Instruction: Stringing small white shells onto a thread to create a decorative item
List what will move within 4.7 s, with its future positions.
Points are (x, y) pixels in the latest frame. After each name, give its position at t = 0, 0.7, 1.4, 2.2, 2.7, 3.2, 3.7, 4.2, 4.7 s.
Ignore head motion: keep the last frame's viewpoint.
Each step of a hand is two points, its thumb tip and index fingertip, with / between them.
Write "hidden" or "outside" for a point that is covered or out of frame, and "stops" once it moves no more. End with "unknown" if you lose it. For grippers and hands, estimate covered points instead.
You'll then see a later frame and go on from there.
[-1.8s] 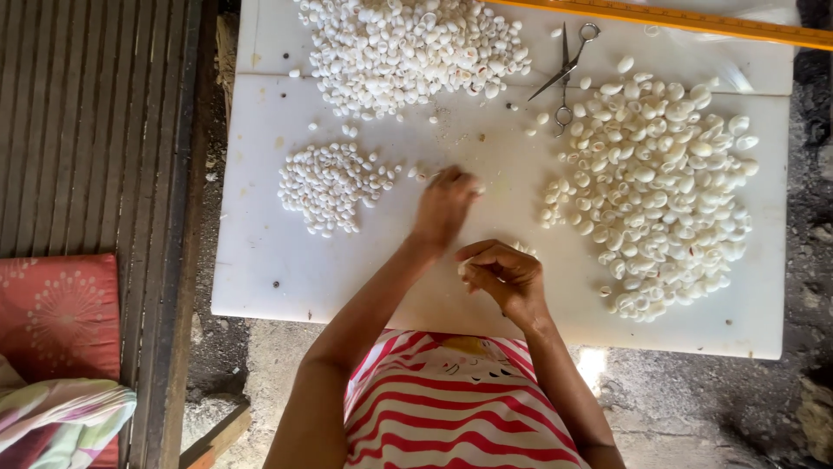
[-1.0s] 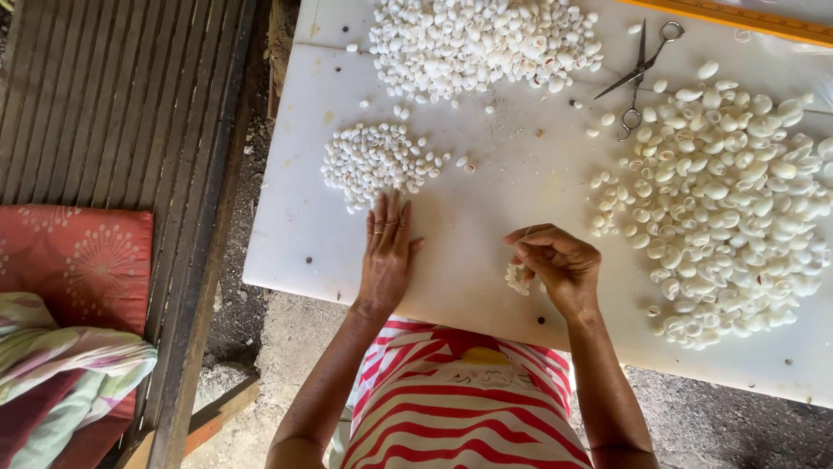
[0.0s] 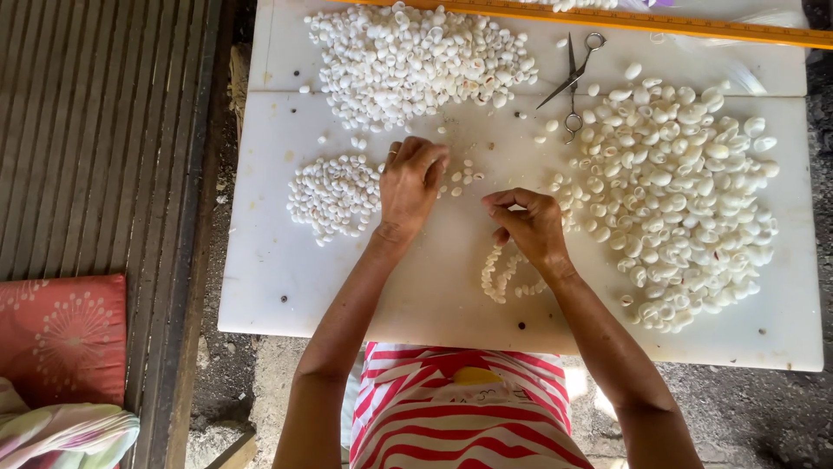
small white shell: hidden (463, 169) (475, 192) hidden hidden hidden hidden hidden hidden
small white shell: hidden hidden hidden hidden hidden (469, 185) (481, 201) hidden hidden
left hand: (443, 163)/(447, 159) (461, 173)/(461, 170) (476, 195)/(475, 170) (429, 180)/(432, 174) (443, 176)/(443, 175) (464, 183)/(466, 173) (480, 195)/(482, 188) (449, 186)/(437, 175) (453, 177)/(448, 173)

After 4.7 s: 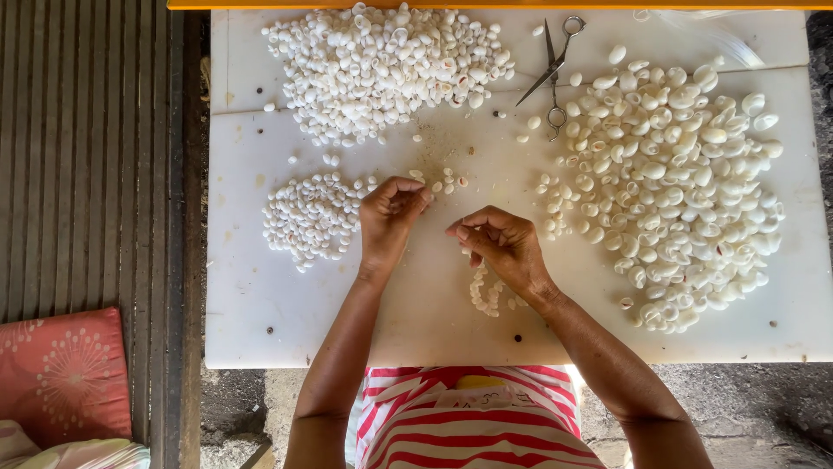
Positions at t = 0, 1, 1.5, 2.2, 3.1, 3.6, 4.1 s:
left hand: (430, 194)/(425, 190) (405, 183)/(410, 170) (438, 153)/(444, 150) (430, 179)/(427, 176) (474, 206)/(476, 196) (443, 190)/(430, 179) (453, 183)/(450, 179)
right hand: (458, 234)/(458, 232) (455, 250)/(454, 249) (456, 253)/(452, 250) (458, 236)/(458, 233) (469, 222)/(471, 218) (475, 215)/(475, 213) (464, 225)/(467, 223)

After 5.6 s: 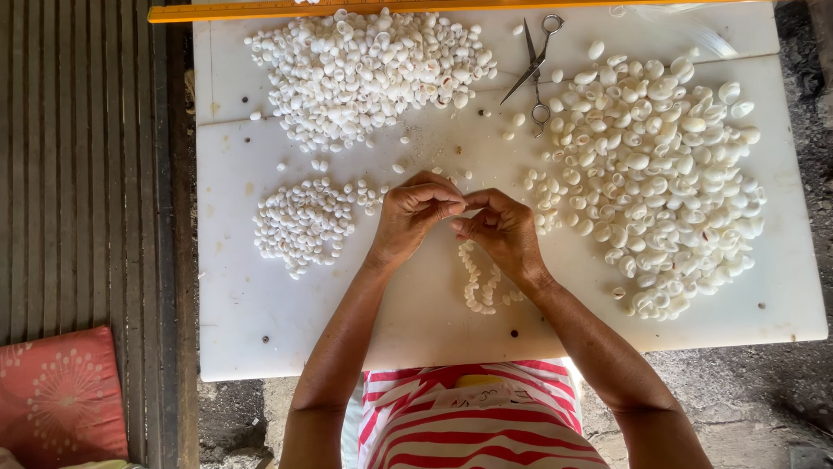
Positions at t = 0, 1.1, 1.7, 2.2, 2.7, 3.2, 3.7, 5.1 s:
small white shell: hidden hidden hidden hidden (436, 181) (450, 194) (467, 198) hidden
small white shell: hidden hidden hidden hidden (451, 181) (451, 181) (451, 181) (460, 206)
left hand: (462, 204)/(461, 198) (444, 185)/(446, 176) (453, 195)/(457, 183) (434, 175)/(446, 165) (428, 181)/(427, 181) (446, 186)/(451, 190) (433, 178)/(441, 172) (454, 196)/(457, 192)
right hand: (452, 223)/(459, 206) (453, 226)/(457, 223) (458, 219)/(461, 214) (459, 214)/(460, 211) (465, 212)/(465, 210) (459, 221)/(460, 218) (466, 207)/(465, 204) (461, 218)/(462, 219)

